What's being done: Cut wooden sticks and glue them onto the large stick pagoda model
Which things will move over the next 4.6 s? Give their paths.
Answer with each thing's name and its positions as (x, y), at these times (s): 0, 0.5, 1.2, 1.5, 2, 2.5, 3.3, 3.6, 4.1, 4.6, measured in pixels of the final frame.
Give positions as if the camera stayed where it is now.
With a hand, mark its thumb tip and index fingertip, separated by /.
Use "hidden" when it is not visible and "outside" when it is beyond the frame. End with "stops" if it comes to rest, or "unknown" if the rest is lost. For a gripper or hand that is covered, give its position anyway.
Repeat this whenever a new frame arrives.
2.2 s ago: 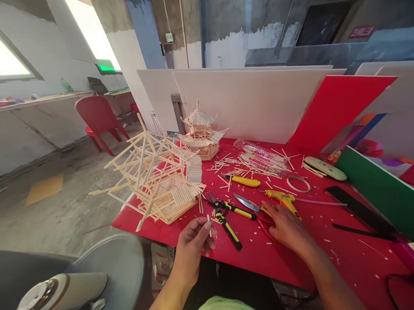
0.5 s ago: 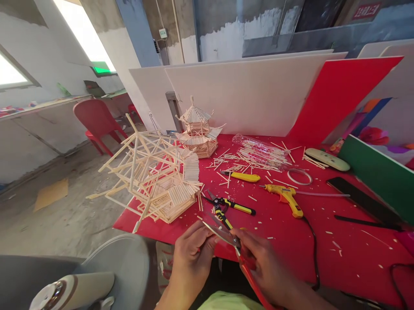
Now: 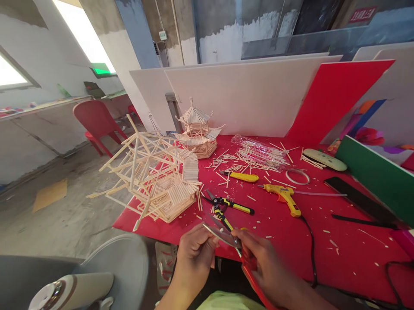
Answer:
scissors with red and yellow handles: (237, 245) (239, 244) (276, 218) (277, 216) (277, 216) (277, 216) (277, 216) (277, 216) (277, 216) (275, 222)
black and yellow cutters: (223, 208) (223, 208) (223, 208) (221, 211) (233, 219) (237, 245) (245, 262) (251, 247) (229, 218) (229, 218)
short wooden stick: (219, 231) (219, 232) (207, 224) (203, 224) (201, 220) (211, 219) (215, 228) (212, 224) (211, 224) (209, 227)
left hand: (219, 235)/(224, 249) (222, 234)/(218, 253) (210, 225)/(210, 226) (204, 224)/(206, 227) (202, 220)/(205, 222) (213, 221)/(215, 226) (218, 229)/(214, 246) (215, 226)/(214, 227) stops
right hand: (245, 262)/(228, 234) (247, 261)/(229, 234) (280, 222)/(282, 210) (223, 233)/(229, 202) (241, 226)/(229, 223) (257, 289)/(236, 233) (257, 304)/(235, 264) (261, 279)/(243, 234) (239, 226)/(244, 208) (276, 232)/(277, 212)

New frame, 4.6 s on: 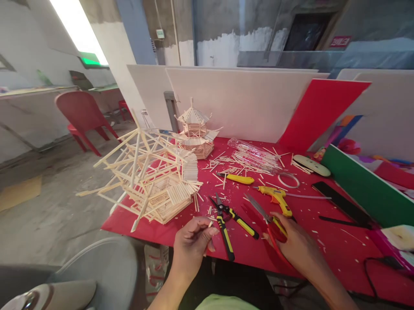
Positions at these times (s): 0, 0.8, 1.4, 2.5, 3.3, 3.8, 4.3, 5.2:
scissors with red and yellow handles: (270, 221) (228, 243) (230, 248) (228, 251) (230, 247) (263, 217) (260, 216) (259, 213)
short wooden stick: (210, 226) (204, 226) (207, 229) (204, 230) (206, 230) (177, 217) (167, 202) (168, 199)
left hand: (218, 226)/(213, 227) (205, 228)/(209, 229) (206, 233)/(213, 236) (205, 235)/(210, 231) (206, 234)/(210, 243) (180, 217)/(180, 216) (169, 203)/(168, 211) (171, 198)/(166, 204)
right hand: (271, 231)/(272, 212) (226, 264)/(220, 232) (229, 268)/(221, 235) (227, 268)/(218, 242) (227, 265)/(223, 237) (268, 228)/(268, 216) (256, 227)/(255, 219) (214, 229)/(208, 222)

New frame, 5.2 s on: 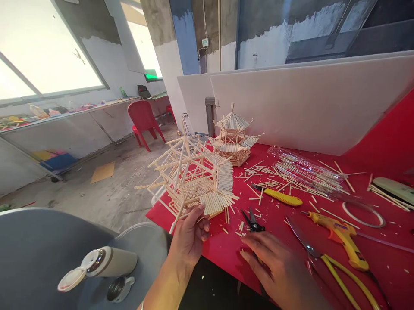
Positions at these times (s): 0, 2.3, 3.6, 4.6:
yellow hot glue gun: (339, 232) (284, 221) (222, 196) (226, 206)
short wooden stick: (203, 205) (201, 209) (195, 216) (195, 216)
left hand: (206, 205)/(200, 209) (204, 211)/(201, 211) (194, 217)/(201, 219) (195, 219)/(200, 220)
right hand: (249, 251)/(241, 240) (282, 239)/(285, 227) (230, 202)/(231, 197) (233, 209)/(237, 204)

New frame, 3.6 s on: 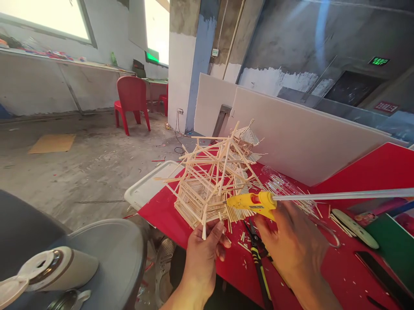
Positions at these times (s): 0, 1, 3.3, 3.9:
yellow hot glue gun: (257, 203) (263, 213) (318, 243) (325, 246)
short wooden stick: (221, 220) (220, 220) (232, 210) (230, 208)
left hand: (225, 221)/(223, 224) (226, 223)/(222, 225) (237, 209)/(225, 213) (236, 207)/(224, 212)
right hand: (266, 210)/(268, 206) (271, 218)/(276, 213) (311, 243)/(307, 236) (298, 240)/(297, 230)

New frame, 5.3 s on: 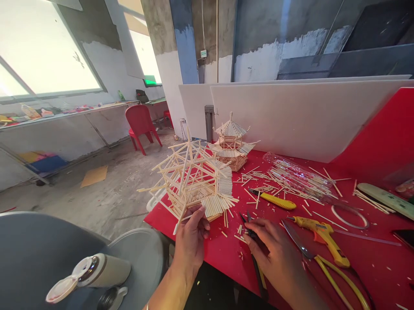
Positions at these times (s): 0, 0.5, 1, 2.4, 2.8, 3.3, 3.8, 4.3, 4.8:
longer wooden stick: hidden hidden hidden hidden hidden (259, 192) (253, 247) (237, 226) (224, 231)
left hand: (207, 206)/(202, 208) (206, 205)/(201, 211) (205, 205)/(200, 213) (229, 230)/(226, 235) (247, 234)/(241, 242) (244, 230)/(239, 235) (258, 249)/(254, 255) (232, 242)/(233, 241) (228, 247)/(226, 248)
right hand: (249, 236)/(246, 226) (249, 238)/(245, 229) (248, 241)/(244, 232) (290, 239)/(284, 230) (278, 221)/(274, 221) (258, 199)/(259, 199) (273, 239)/(263, 234) (246, 219)/(239, 221) (238, 218)/(237, 217)

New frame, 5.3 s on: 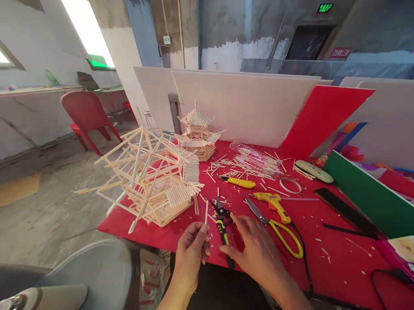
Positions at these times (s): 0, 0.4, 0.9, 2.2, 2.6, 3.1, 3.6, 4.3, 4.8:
longer wooden stick: (206, 214) (204, 215) (197, 219) (166, 223) (164, 217) (164, 210) (166, 207) stops
left hand: (207, 225)/(206, 231) (206, 228)/(204, 232) (202, 233)/(201, 238) (171, 234)/(175, 233) (159, 218)/(164, 226) (162, 200)/(158, 216) (165, 199)/(157, 213) stops
right hand: (226, 244)/(233, 216) (225, 241)/(233, 214) (242, 229)/(240, 221) (180, 235)/(178, 244) (163, 227)/(160, 236) (164, 218)/(162, 223) (169, 217)/(166, 222) stops

